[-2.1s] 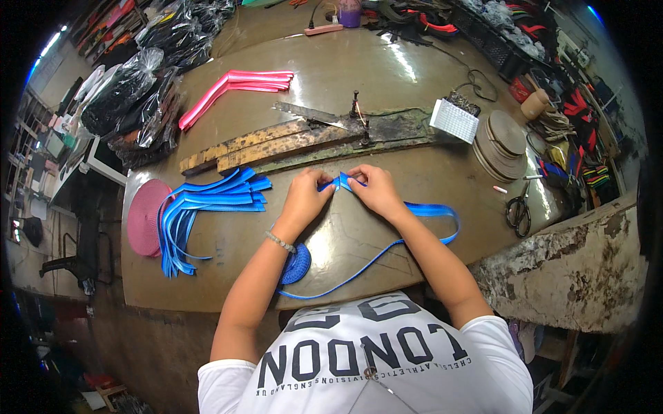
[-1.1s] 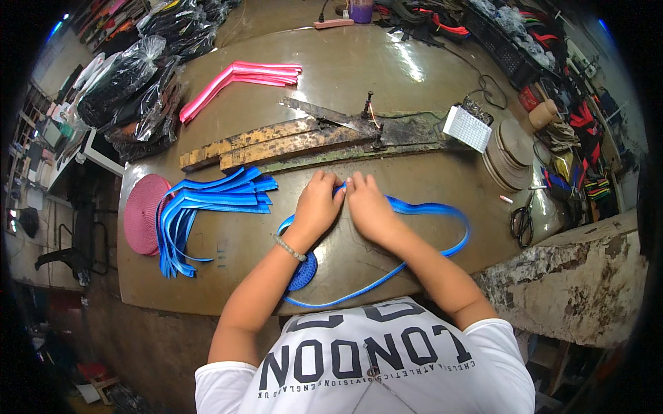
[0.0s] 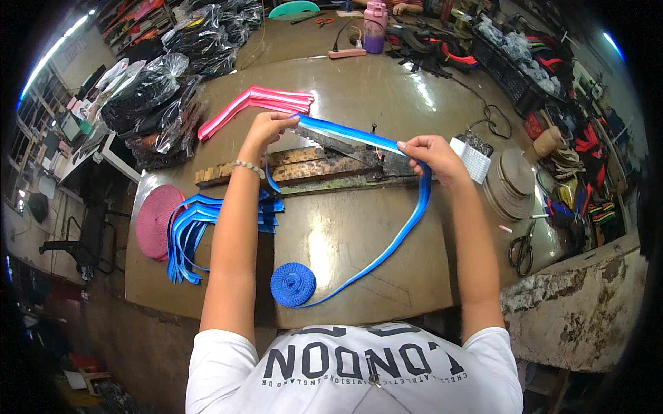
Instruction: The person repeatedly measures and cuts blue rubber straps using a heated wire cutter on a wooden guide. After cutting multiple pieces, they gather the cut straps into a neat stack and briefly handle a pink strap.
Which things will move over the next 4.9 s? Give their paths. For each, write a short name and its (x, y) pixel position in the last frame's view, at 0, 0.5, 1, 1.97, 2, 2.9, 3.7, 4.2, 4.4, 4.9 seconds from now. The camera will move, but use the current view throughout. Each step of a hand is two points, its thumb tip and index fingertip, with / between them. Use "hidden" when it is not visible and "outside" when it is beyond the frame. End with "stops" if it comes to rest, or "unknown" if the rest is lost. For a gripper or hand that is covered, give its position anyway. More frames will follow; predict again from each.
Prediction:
blue strap roll: (293, 285) (294, 288) (291, 289) (346, 273) (345, 273) (347, 278) (343, 276) stops
cut blue strap piece: (302, 121) (302, 133) (301, 134) (195, 201) (196, 201) (200, 199) hidden hidden hidden hidden
cut blue strap piece: hidden hidden hidden hidden hidden hidden hidden (336, 145) (315, 134) (331, 201)
left hand: (298, 118)/(294, 123) (300, 133)/(293, 138) (300, 132)/(293, 140) (204, 196)/(200, 195) (203, 202)/(198, 198) (308, 132)/(295, 147) (307, 132)/(294, 150) (303, 133)/(294, 147) (273, 118)/(278, 126) (337, 199)/(335, 189)
right hand: (400, 145)/(403, 154) (390, 142)/(397, 151) (386, 160)/(392, 168) (529, 204)/(532, 207) (509, 201)/(512, 203) (326, 128)/(334, 123) (387, 158)/(390, 171) (390, 156)/(395, 167) (398, 151)/(399, 160) (375, 203)/(378, 200)

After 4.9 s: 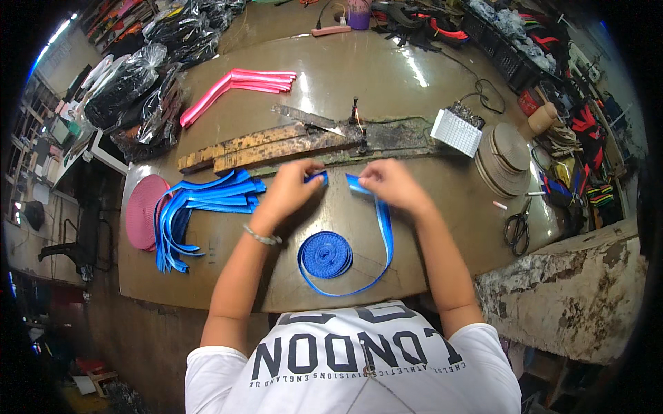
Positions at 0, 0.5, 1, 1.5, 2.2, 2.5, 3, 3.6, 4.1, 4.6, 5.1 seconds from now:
cut blue strap piece: (314, 179) (290, 206) (288, 208) (289, 204) (269, 98) (281, 110) (280, 111) (282, 110) (181, 187) (183, 185) hidden
left hand: (320, 176)/(318, 166) (325, 188)/(322, 176) (327, 189)/(324, 180) (326, 185)/(324, 175) (272, 104)/(271, 110) (284, 110)/(279, 109) (284, 112)/(279, 119) (283, 111)/(279, 113) (187, 187)/(181, 170) (292, 113)/(273, 111) (290, 113)/(274, 117)
right hand: (360, 179)/(364, 176) (343, 181)/(342, 175) (341, 189)/(336, 178) (349, 181)/(346, 168) (398, 137)/(397, 140) (384, 120)/(388, 128) (380, 134)/(386, 143) (381, 138)/(388, 144) (315, 104)/(321, 104) (298, 111)/(306, 109) (366, 112)/(378, 118)

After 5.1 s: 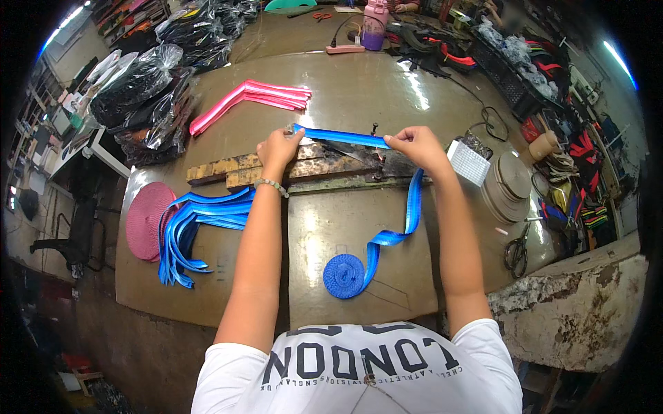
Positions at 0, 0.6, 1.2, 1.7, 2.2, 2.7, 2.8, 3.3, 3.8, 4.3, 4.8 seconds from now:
blue strap roll: (344, 275) (342, 276) (342, 277) (342, 273) (344, 273) (345, 275) (346, 275) (343, 274) (343, 275) (370, 276) (371, 278)
cut blue strap piece: hidden hidden hidden (272, 155) (305, 226) (301, 229) (300, 228) (301, 229) (331, 196) (301, 127) (300, 129)
left hand: (305, 132)/(287, 134) (303, 132)/(287, 136) (303, 132)/(292, 147) (242, 118)/(252, 121) (338, 213)/(335, 200) (341, 213)/(337, 202) (341, 213)/(337, 202) (338, 213)/(336, 202) (342, 193)/(338, 193) (298, 124)/(290, 121) (298, 128)/(291, 133)
right hand: (384, 139)/(394, 145) (387, 158)/(390, 166) (386, 158)/(390, 164) (417, 190)/(414, 186) (358, 209)/(357, 200) (352, 210)/(352, 203) (351, 212)/(350, 205) (347, 217)/(343, 211) (364, 209)/(362, 210) (402, 148)/(398, 151) (390, 146)/(393, 152)

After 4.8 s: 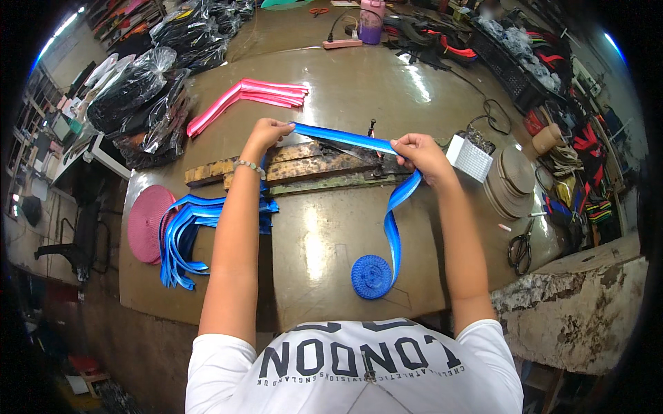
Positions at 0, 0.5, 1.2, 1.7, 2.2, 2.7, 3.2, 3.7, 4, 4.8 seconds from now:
blue strap roll: (372, 276) (372, 277) (372, 272) (371, 274) (361, 263) (476, 275) (480, 278) (487, 259) stops
cut blue strap piece: (296, 127) (295, 127) (251, 129) (193, 210) hidden hidden hidden hidden hidden hidden
left hand: (295, 125)/(289, 131) (295, 126)/(288, 133) (245, 128)/(242, 125) (344, 240)/(338, 201) (326, 246)/(318, 237) (255, 217)/(276, 219) (276, 148)/(308, 132) (294, 116)/(294, 120) (300, 128)/(285, 120) (298, 128)/(284, 123)
right hand: (389, 142)/(392, 148) (388, 157)/(391, 164) (427, 151)/(416, 157) (430, 193)/(423, 172) (342, 272)/(343, 254) (395, 279)/(403, 253) (340, 200)/(313, 202) (389, 150)/(394, 160) (378, 143)/(383, 152) (385, 155)/(392, 164)

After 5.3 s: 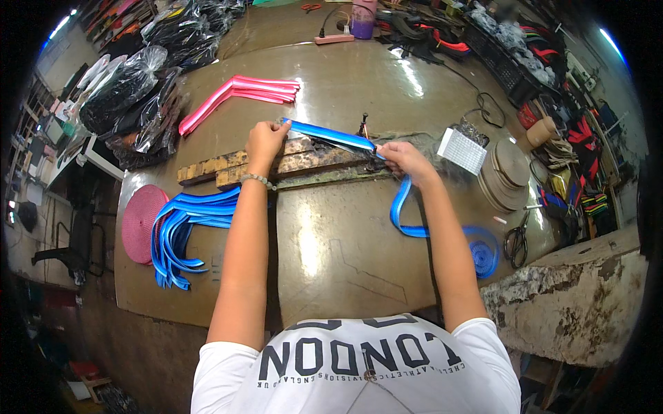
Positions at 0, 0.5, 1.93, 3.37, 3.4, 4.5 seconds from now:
blue strap roll: (481, 254) (483, 254) (478, 257) (479, 248) (480, 248) (463, 250)
cut blue strap piece: hidden (255, 151) (304, 238) (284, 124) (283, 124) (189, 201)
left hand: (290, 124)/(279, 138) (210, 103)/(229, 109) (325, 213)/(322, 206) (288, 124)/(280, 131) (288, 124)/(280, 131) (196, 188)/(187, 170)
right hand: (377, 149)/(384, 158) (391, 167)/(389, 161) (339, 218)/(336, 207) (383, 147)/(391, 155) (382, 149)/(390, 157) (314, 143)/(323, 150)

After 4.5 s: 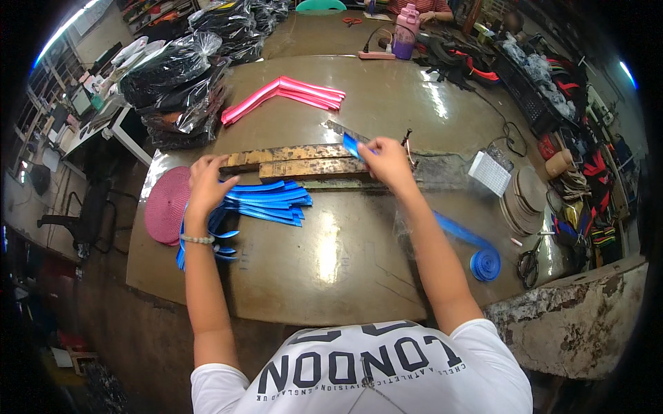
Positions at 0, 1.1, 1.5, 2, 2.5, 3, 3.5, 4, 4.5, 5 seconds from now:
blue strap roll: (484, 264) (459, 239) (475, 242) (477, 244) (471, 246) (469, 244) (469, 245) (470, 244) (470, 246) (463, 241)
cut blue strap piece: hidden hidden hidden (363, 144) (312, 214) (337, 247) (337, 245) (353, 224) (353, 207) (328, 111)
left hand: (236, 177)/(228, 158) (337, 131)/(324, 143) (336, 131)/(322, 145) (332, 129)/(322, 143) (342, 167)/(342, 164) (356, 229)/(354, 218) (358, 228)/(356, 216) (354, 231)/(350, 216) (368, 211)/(361, 206) (328, 115)/(325, 117)
right hand: (359, 150)/(365, 158) (423, 156)/(428, 163) (417, 166)/(422, 173) (423, 165)/(427, 172) (409, 201)/(411, 197) (376, 218)/(378, 214) (373, 223)/(370, 215) (369, 230)/(363, 218) (376, 211)/(375, 203) (435, 167)/(435, 174)

